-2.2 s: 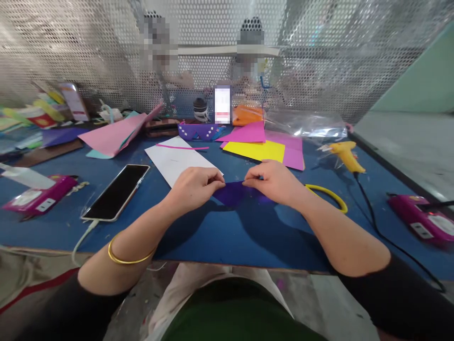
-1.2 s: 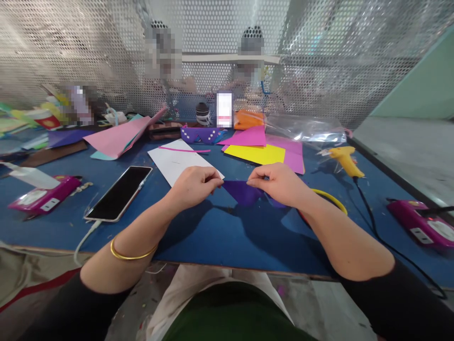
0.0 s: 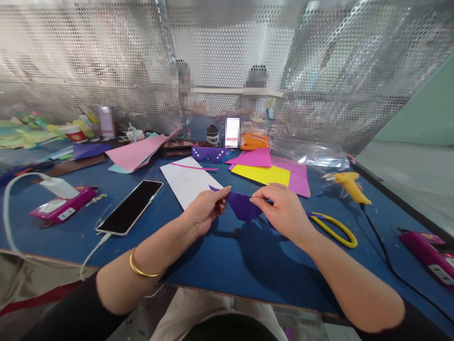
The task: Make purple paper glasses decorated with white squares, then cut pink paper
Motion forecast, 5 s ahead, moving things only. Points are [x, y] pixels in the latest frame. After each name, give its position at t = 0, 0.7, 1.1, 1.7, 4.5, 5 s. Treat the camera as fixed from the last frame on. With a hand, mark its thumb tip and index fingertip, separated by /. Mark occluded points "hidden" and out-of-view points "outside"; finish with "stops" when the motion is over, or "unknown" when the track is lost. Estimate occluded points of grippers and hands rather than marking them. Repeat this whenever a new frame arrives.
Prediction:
purple folded paper glasses (plain): [247, 206] [241, 226] [233, 239] [249, 256] [249, 245] [248, 247]
yellow hot glue gun: [349, 183] [349, 183] [349, 183] [349, 183] hidden [361, 281]
left hand: [236, 185]/[225, 201] [221, 203]/[225, 204] [210, 253]/[230, 248] [200, 267]/[213, 259] [286, 286]/[287, 273] [283, 291]/[288, 276]
right hand: [251, 198]/[255, 206] [249, 224]/[244, 231] [237, 259]/[232, 254] [287, 290]/[280, 263] unknown

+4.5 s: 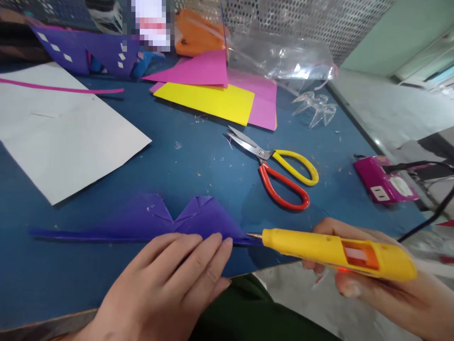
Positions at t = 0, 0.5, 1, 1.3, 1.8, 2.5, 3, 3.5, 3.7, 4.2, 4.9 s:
yellow hot glue gun: hidden [328, 260] [331, 261] [333, 262] [362, 262] [359, 268] [342, 260] [342, 261] [356, 264] outside [275, 304]
left hand: [225, 272]/[231, 248] [222, 274]/[232, 249] [223, 274]/[230, 249] [223, 271]/[229, 247] [224, 276]/[237, 248] [220, 281]/[245, 246] [241, 281]/[250, 242] [240, 284]/[252, 244] [237, 290]/[243, 248] [236, 283]/[246, 244] [209, 305]/[209, 255]

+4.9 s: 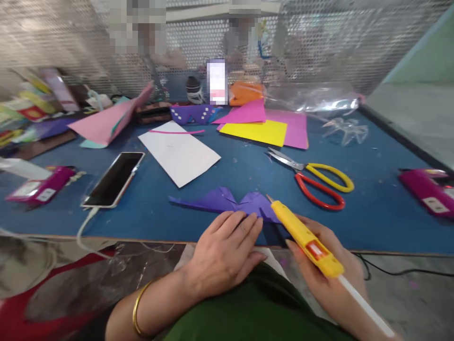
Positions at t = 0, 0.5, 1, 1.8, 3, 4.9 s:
purple folded paper glasses (plain): [237, 207] [235, 208] [248, 203] [240, 204] stops
yellow hot glue gun: [306, 240] [308, 237] [307, 237] [300, 205] [292, 202] hidden
left hand: [261, 252]/[259, 222] [216, 217]/[222, 206] [252, 210]/[244, 217] [237, 209]/[243, 212] [232, 210]/[241, 217] [241, 209]/[237, 215]
right hand: [289, 240]/[290, 226] [291, 239]/[292, 222] [290, 235]/[291, 225] [292, 211]/[294, 218] [284, 211]/[286, 213] unknown

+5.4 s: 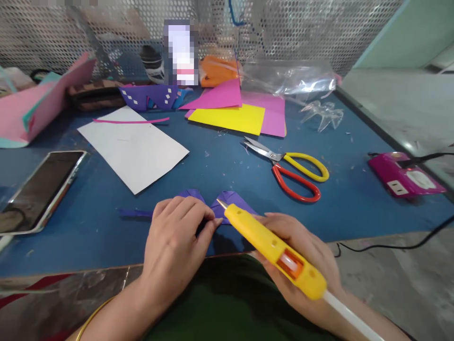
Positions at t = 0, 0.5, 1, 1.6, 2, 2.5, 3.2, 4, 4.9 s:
purple folded paper glasses (plain): [216, 208] [214, 209] [210, 211] [211, 213] [209, 212] [206, 214] [208, 211] [209, 215] [211, 215]
yellow hot glue gun: [277, 252] [261, 235] [263, 228] [282, 234] [273, 230] [262, 227] [266, 228] [271, 220] [262, 215]
left hand: [214, 216]/[212, 223] [216, 217]/[215, 224] [237, 251]/[237, 235] [242, 257]/[243, 229] [241, 259]/[239, 234] [192, 232]/[201, 220] [206, 215]/[199, 224] [195, 221]/[196, 228] [189, 227]/[200, 227]
right hand: [265, 249]/[264, 235] [252, 242]/[253, 233] [255, 238]/[256, 235] [268, 245]/[266, 237] [257, 247]/[253, 234] [250, 241]/[249, 234] [250, 242]/[249, 229] [259, 237]/[251, 219] [249, 229]/[254, 216]

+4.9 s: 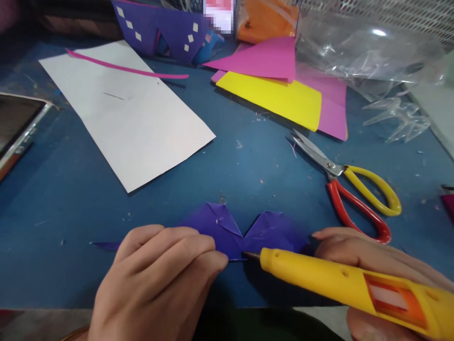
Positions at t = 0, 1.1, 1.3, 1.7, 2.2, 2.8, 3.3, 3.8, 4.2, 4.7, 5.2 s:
yellow hot glue gun: [358, 287] [356, 286] [360, 286] [385, 291] [399, 327] outside outside outside [355, 306] [349, 301] [353, 310]
left hand: [210, 260]/[225, 259] [211, 265]/[224, 261] [211, 262]/[224, 261] [217, 260]/[226, 262] [227, 248]/[226, 257] [224, 245]/[217, 258] [224, 242]/[215, 258] [225, 244]/[216, 261] [224, 242]/[221, 248] [217, 284]/[241, 264] [236, 311]/[248, 266]
right hand: [340, 316]/[321, 269] [339, 311]/[335, 287] [346, 308]/[355, 296] [377, 321]/[346, 278] outside/[345, 301] outside/[361, 324] outside/[359, 305] outside/[341, 302] [327, 317]/[318, 284] [328, 317]/[319, 289] [334, 323]/[326, 291]

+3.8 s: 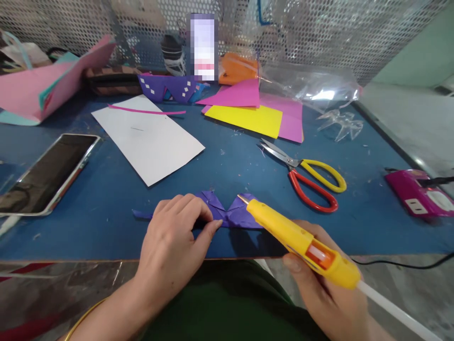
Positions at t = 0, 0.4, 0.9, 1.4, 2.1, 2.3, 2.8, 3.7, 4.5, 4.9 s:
purple folded paper glasses (plain): [227, 216] [226, 215] [226, 215] [226, 216] [226, 215] [225, 214] [225, 214] [215, 214] [213, 216] [213, 217]
yellow hot glue gun: [305, 245] [299, 244] [296, 242] [296, 245] [296, 244] [296, 245] [292, 241] [252, 233] [254, 239] [254, 240]
left hand: [213, 217]/[207, 227] [212, 215]/[210, 218] [207, 238]/[223, 227] [222, 260]/[230, 231] [231, 260]/[237, 228] [235, 262]/[242, 228] [235, 261]/[243, 227] [222, 265]/[226, 232] [203, 256]/[198, 228] [201, 258]/[203, 227]
right hand: [283, 249]/[281, 234] [282, 254]/[278, 237] [283, 255]/[278, 239] [285, 255]/[280, 238] [282, 253]/[278, 236] [281, 254]/[277, 236] [281, 254]/[277, 241] [242, 255]/[238, 231] [246, 254]/[238, 230] [246, 254]/[237, 232]

